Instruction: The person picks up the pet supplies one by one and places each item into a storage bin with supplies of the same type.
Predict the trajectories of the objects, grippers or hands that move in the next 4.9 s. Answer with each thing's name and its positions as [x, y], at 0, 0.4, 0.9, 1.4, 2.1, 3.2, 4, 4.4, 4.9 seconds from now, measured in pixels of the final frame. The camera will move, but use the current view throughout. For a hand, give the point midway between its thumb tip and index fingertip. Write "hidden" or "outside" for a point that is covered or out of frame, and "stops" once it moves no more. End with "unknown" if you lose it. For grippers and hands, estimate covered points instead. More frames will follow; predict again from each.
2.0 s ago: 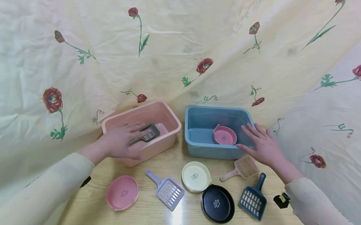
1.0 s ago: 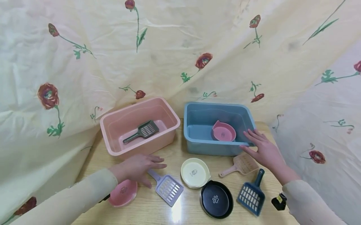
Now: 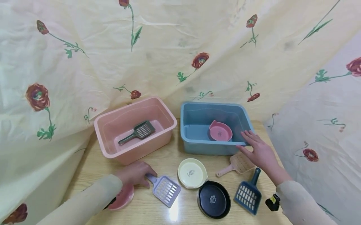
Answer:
lavender litter scoop: [163, 188] [163, 188] [162, 185] [162, 182] [163, 179] [162, 152] [142, 102] [140, 102] [141, 107]
left hand: [159, 183] [159, 182] [158, 181] [157, 177] [158, 174] [155, 151] [144, 111] [145, 111] [144, 116]

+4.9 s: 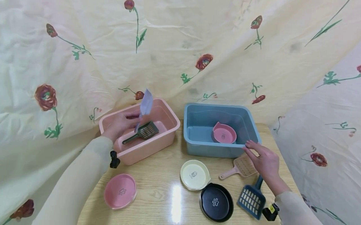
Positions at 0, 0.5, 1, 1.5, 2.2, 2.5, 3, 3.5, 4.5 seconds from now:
lavender litter scoop: [145, 108] [154, 135] stops
left hand: [148, 116] [144, 119] [142, 120] [131, 138] [131, 152] stops
right hand: [251, 146] [251, 146] [251, 146] [250, 146] [250, 146] [250, 146] [255, 149] [248, 165] [234, 176]

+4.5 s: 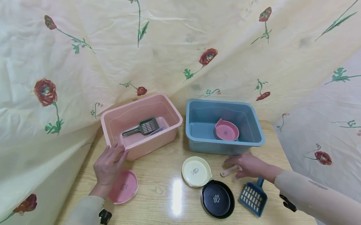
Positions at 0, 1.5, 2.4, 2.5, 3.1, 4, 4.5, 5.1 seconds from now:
pale pink litter scoop: [235, 169] [229, 167] [212, 157] [209, 156] [182, 143] [158, 112] [152, 112] [157, 130]
right hand: [236, 173] [226, 172] [208, 149] [206, 147] [182, 130] [160, 92] [155, 94] [163, 104]

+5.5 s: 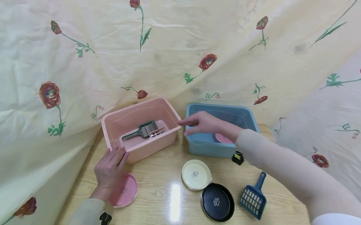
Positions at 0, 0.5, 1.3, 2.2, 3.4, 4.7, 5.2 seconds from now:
dark blue litter scoop: [254, 198] [254, 198] [254, 198] [254, 198] [254, 198] [251, 186] [245, 178]
right hand: [187, 129] [229, 148] [262, 178] [265, 182] [263, 188] [260, 184] [252, 178]

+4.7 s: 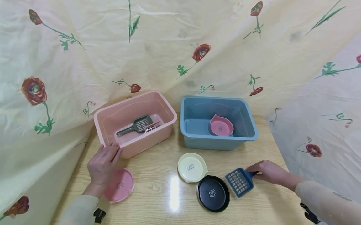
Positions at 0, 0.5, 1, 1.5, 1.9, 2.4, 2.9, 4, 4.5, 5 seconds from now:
dark blue litter scoop: [243, 180] [236, 171] [218, 145] [204, 115] [177, 101] [139, 102] [134, 130] [129, 135] stops
right hand: [255, 176] [247, 170] [227, 151] [203, 129] [179, 114] [150, 110] [153, 111] [239, 134] [248, 138] [252, 139]

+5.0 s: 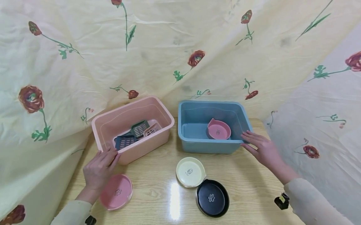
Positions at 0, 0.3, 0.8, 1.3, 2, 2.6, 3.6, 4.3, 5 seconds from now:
cream pet bowl: [190, 172] [190, 172] [190, 172] [190, 172] [190, 172] [190, 172] [182, 180] [181, 181] [177, 181]
right hand: [248, 141] [247, 141] [240, 146] [220, 162] [202, 158] [197, 161] [186, 169] [187, 167] [181, 166]

